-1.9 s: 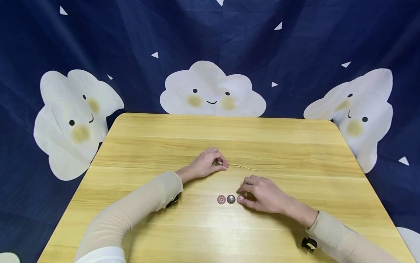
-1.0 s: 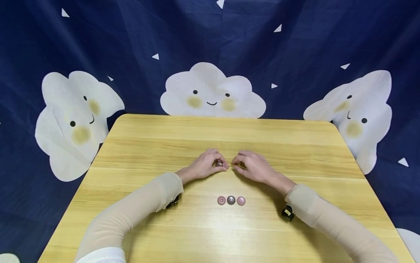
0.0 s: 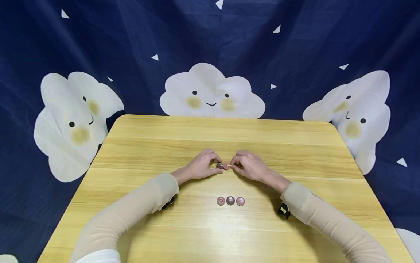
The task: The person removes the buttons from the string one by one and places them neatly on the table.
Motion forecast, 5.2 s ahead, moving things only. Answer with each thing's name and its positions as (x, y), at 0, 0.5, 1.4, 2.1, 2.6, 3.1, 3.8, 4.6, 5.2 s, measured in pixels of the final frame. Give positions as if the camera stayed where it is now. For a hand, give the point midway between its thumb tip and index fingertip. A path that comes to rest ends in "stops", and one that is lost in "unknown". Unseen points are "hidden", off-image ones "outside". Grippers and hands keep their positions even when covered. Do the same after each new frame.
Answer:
pink button: (226, 167) (226, 166) (228, 165) (234, 164) (235, 164) (237, 164) (246, 165) (256, 168) (255, 186)
left hand: (221, 168) (220, 169) (220, 169) (227, 167) (230, 166) (226, 165) (222, 164) stops
right hand: (230, 168) (226, 168) (227, 167) (233, 166) (234, 165) (237, 166) (245, 167) (255, 171) (255, 190)

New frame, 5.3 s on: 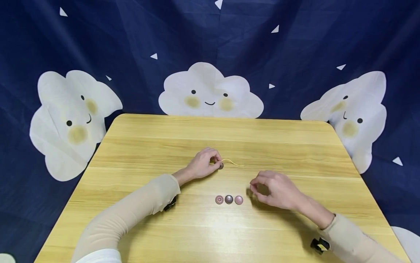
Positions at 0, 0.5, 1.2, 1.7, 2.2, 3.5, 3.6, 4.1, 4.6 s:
pink button: (253, 188) (249, 198) stops
right hand: (252, 191) (249, 202) (247, 204) (247, 202) (242, 178) (226, 163) (226, 164) (230, 164) (233, 165)

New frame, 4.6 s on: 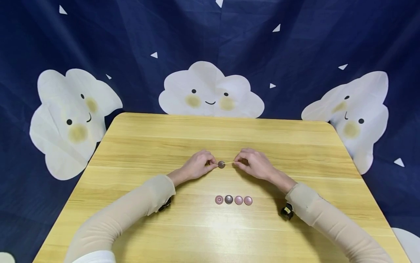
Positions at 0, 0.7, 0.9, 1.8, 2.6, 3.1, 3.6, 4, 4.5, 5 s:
dark metal button: (221, 164) (223, 163) (223, 163) (231, 161) (235, 162) (235, 163) (239, 163) (242, 163) (251, 165) (259, 174)
left hand: (216, 167) (218, 165) (218, 165) (214, 165) (224, 165) (227, 167) (221, 167) (218, 167) stops
right hand: (233, 165) (221, 165) (220, 166) (230, 163) (234, 165) (234, 165) (238, 165) (241, 166) (249, 168) (258, 178)

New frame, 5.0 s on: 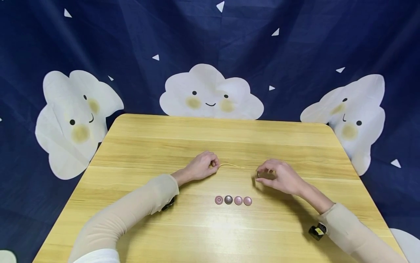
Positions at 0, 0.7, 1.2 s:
dark metal button: (258, 175) (259, 198) (257, 202)
right hand: (257, 178) (257, 202) (255, 206)

